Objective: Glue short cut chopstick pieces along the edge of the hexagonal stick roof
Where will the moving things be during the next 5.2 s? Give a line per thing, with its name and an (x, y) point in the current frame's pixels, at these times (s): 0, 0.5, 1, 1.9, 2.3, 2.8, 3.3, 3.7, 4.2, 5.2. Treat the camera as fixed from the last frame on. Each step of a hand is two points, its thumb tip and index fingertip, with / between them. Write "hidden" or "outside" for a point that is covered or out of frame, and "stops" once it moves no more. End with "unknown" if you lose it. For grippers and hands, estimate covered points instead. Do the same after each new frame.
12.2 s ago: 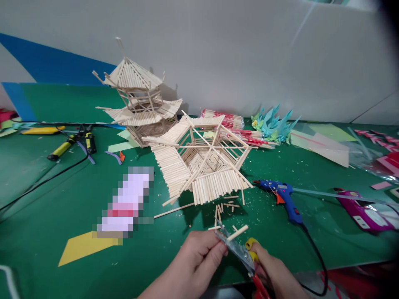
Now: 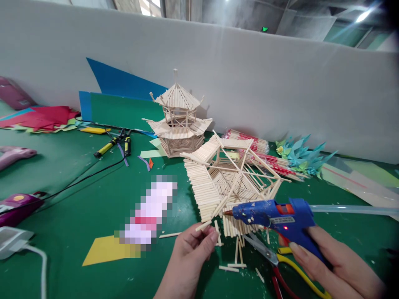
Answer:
blue hot glue gun: (287, 218) (307, 231) (324, 240) (312, 223) stops
short chopstick piece: (218, 232) (215, 231) (214, 232) (219, 234) (220, 231) (221, 228) (222, 225) stops
left hand: (220, 231)/(217, 239) (217, 230)/(215, 234) (215, 232)/(213, 238) (222, 232)/(218, 247) (222, 228)/(215, 245) (225, 228)/(218, 238) (226, 225)/(219, 236) (227, 223)/(225, 231) stops

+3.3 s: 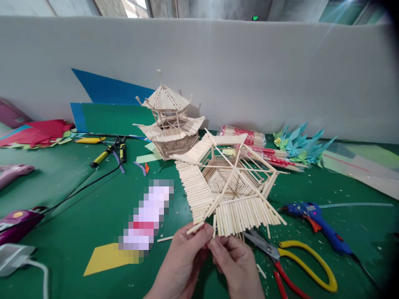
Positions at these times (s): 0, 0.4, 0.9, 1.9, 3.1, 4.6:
left hand: (217, 227)/(211, 238) (218, 224)/(216, 232) (218, 224)/(217, 229) (218, 223)/(216, 230) (219, 222)/(219, 230) (219, 216)/(219, 217)
right hand: (212, 241)/(212, 257) (214, 239)/(212, 254) (213, 238)/(212, 254) (213, 237)/(210, 249) (220, 248)/(212, 245) (222, 240)/(216, 246)

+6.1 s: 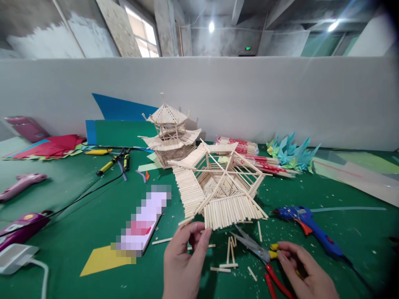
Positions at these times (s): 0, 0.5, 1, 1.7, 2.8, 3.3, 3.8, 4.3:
left hand: (209, 233)/(206, 231) (205, 234)/(205, 232) (206, 230)/(206, 231) (209, 236)/(207, 231) (206, 233)/(209, 231) (208, 231)/(212, 234) (201, 249)/(205, 249) (199, 257)/(203, 252)
right hand: (280, 255)/(279, 250) (279, 255)/(277, 249) (281, 256)/(278, 248) (231, 226)/(218, 211) (217, 217)/(204, 214) (214, 217)/(202, 215) (238, 224)/(224, 207) (280, 262)/(277, 253)

